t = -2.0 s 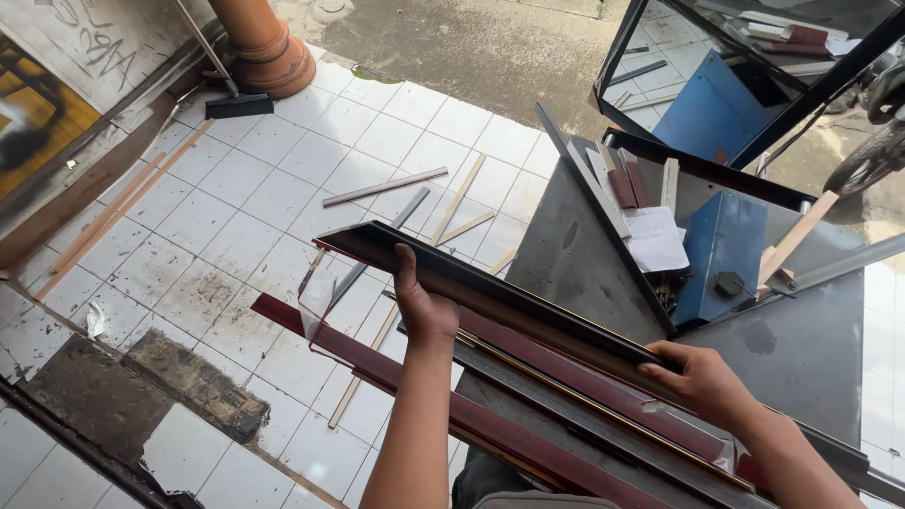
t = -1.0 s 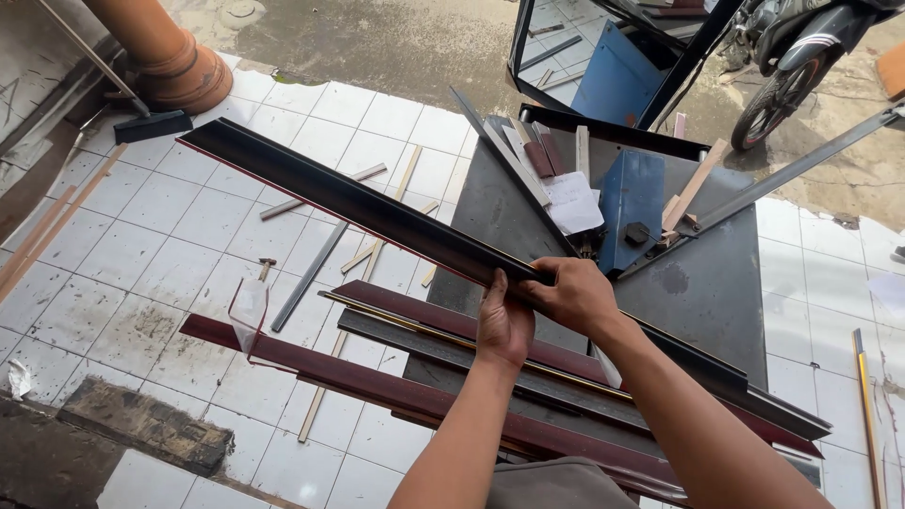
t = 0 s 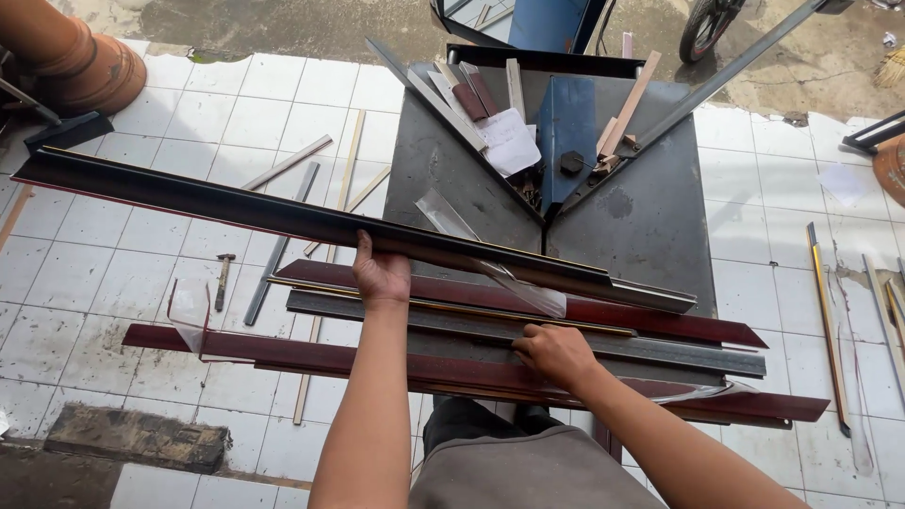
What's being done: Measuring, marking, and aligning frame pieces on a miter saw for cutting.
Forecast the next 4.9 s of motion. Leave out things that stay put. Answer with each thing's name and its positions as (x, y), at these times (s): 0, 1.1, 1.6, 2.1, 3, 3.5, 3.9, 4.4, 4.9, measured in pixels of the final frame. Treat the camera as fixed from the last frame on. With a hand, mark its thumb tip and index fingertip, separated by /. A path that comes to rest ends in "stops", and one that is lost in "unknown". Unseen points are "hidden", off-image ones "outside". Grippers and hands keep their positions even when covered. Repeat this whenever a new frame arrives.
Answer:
long maroon frame molding with pale back: (368, 242) (353, 257) (356, 261) (361, 260) (364, 259) (365, 255) stops
black frame strip with gold edge: (325, 215) (329, 238) (332, 243) (338, 242) stops
left hand: (365, 226)/(368, 217) (324, 242)/(333, 232) (320, 246)/(327, 235) (323, 242)/(330, 231) (326, 240)/(336, 231) (326, 238)/(335, 228) stops
right hand: (520, 354)/(522, 351) (623, 274)/(610, 264) (616, 282)/(609, 276) (613, 282)/(606, 276) (611, 279)/(605, 273) stops

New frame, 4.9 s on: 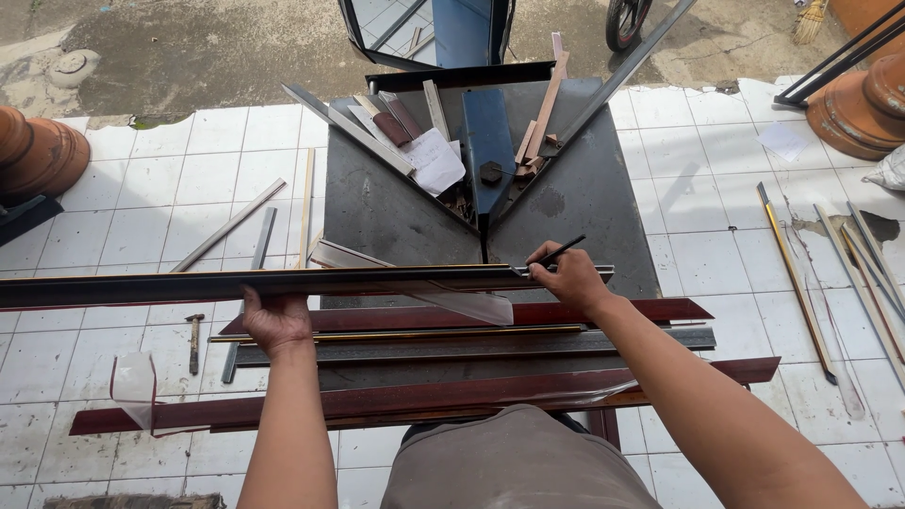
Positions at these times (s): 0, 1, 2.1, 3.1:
long maroon frame molding with pale back: (290, 290) (284, 294) (342, 295) (424, 299)
black frame strip with gold edge: (262, 277) (255, 279) (303, 278) (368, 288)
left hand: (243, 281)/(253, 269) (250, 284)/(262, 271) (320, 278)/(326, 269) (226, 301)/(259, 288)
right hand: (531, 270)/(528, 266) (538, 259)/(539, 251) (426, 285)/(423, 281) (456, 282)/(460, 280)

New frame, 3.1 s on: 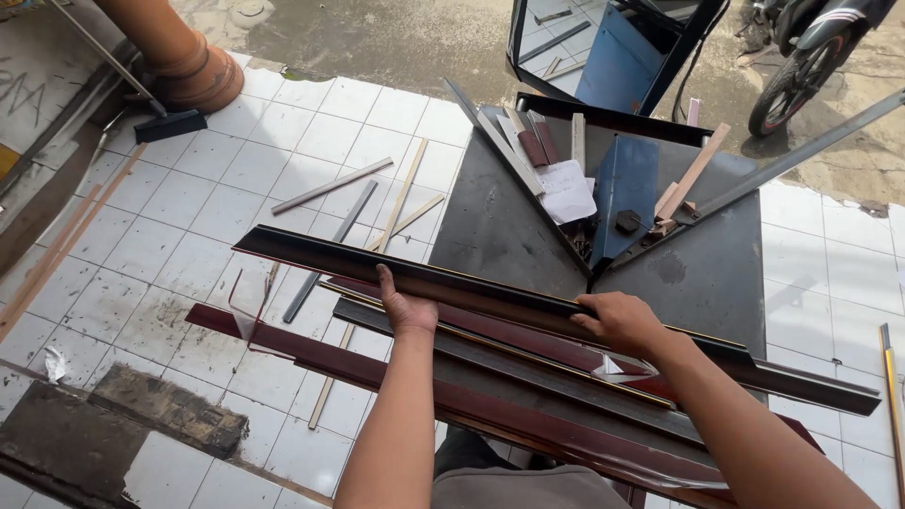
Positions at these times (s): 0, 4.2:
long maroon frame molding with pale back: (544, 318) (471, 308)
black frame strip with gold edge: (495, 290) (463, 285)
left hand: (376, 258)/(397, 255) (341, 260)/(351, 259)

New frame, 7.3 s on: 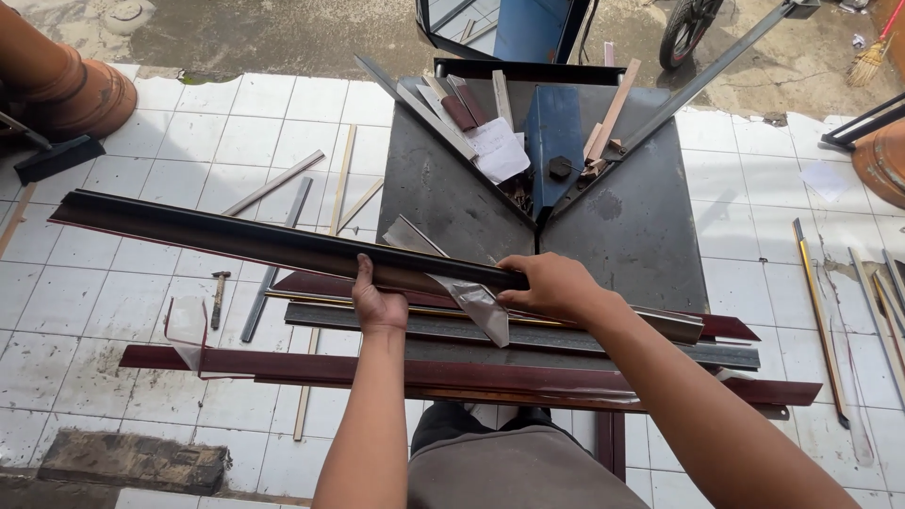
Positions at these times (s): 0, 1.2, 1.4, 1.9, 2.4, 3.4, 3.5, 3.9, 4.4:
long maroon frame molding with pale back: (382, 276) (440, 317) (440, 317) (451, 316) (398, 205) (726, 152) (729, 177) (683, 168) (675, 150)
black frame strip with gold edge: (311, 242) (427, 351) (439, 370) (446, 371) (273, 333) stops
left hand: (364, 255)/(368, 253) (372, 358)/(377, 365) (404, 362)/(389, 381) (415, 361)/(433, 390) (477, 275)/(466, 279) (515, 288)/(503, 291) (522, 298)/(504, 299) (516, 285)/(504, 283) (519, 269)/(506, 263)
right hand: (502, 297)/(500, 274) (613, 353)/(622, 356) (609, 346)/(617, 341) (542, 297)/(529, 280) (532, 242)/(518, 220) (654, 179)/(653, 186) (645, 203)/(648, 216) (609, 208)/(621, 220) (546, 295)/(547, 291)

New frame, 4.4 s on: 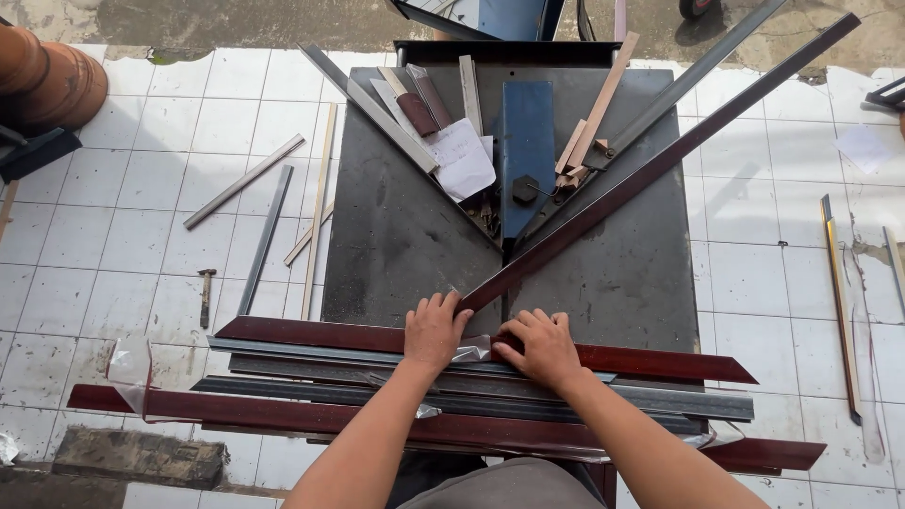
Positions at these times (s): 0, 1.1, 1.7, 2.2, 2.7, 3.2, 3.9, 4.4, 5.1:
long maroon frame molding with pale back: (658, 165) (648, 175) (648, 172) (660, 173) (637, 155) (630, 156) stops
shorter mitered maroon molding: (488, 349) (481, 386) (483, 391) (495, 388) stops
left hand: (470, 311)/(458, 299) (464, 319)/(459, 305) (466, 318)/(459, 306) (478, 317)/(469, 310) (479, 309)/(465, 300) (484, 317)/(470, 308) (479, 316)/(466, 289) (485, 323)/(474, 307) (484, 326)/(472, 308)
right hand: (498, 343)/(501, 334) (487, 376)/(504, 374) (502, 402)/(478, 374) (554, 262)/(576, 246) (544, 236)/(571, 208) (557, 230)/(585, 198) (551, 231)/(577, 201) (563, 235)/(591, 203) (562, 235)/(589, 202)

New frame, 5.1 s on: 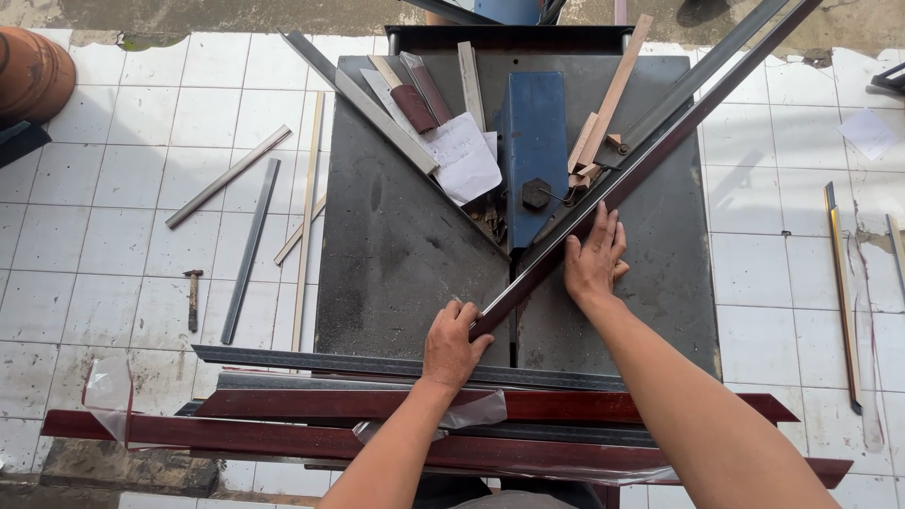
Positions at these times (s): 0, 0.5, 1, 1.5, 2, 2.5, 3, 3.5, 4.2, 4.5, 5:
long maroon frame molding with pale back: (648, 161) (647, 165) (643, 164) (643, 165) (646, 161) (631, 119) (649, 157) (669, 168) (681, 176) (672, 171) (666, 147)
small maroon offcut: hidden hidden hidden hidden hidden hidden hidden (465, 367) (369, 291) (364, 299) (364, 299)
left hand: (490, 342)/(476, 323) (487, 337)/(472, 307) (483, 337)/(475, 312) (482, 336)/(474, 316) (479, 335)/(475, 316) (474, 285)/(470, 266) (473, 336)/(469, 316) (452, 383)/(455, 354) (425, 318)/(404, 280) (451, 300)/(429, 261) (457, 289)/(421, 250)
right hand: (571, 240)/(600, 204) (565, 236)/(591, 206) (565, 252)/(583, 223) (565, 251)/(582, 220) (563, 249)/(581, 218) (558, 201)/(576, 173) (561, 248)/(579, 218) (551, 277)/(583, 264) (561, 281)/(612, 253) (548, 273)/(594, 242) (563, 241)/(584, 214)

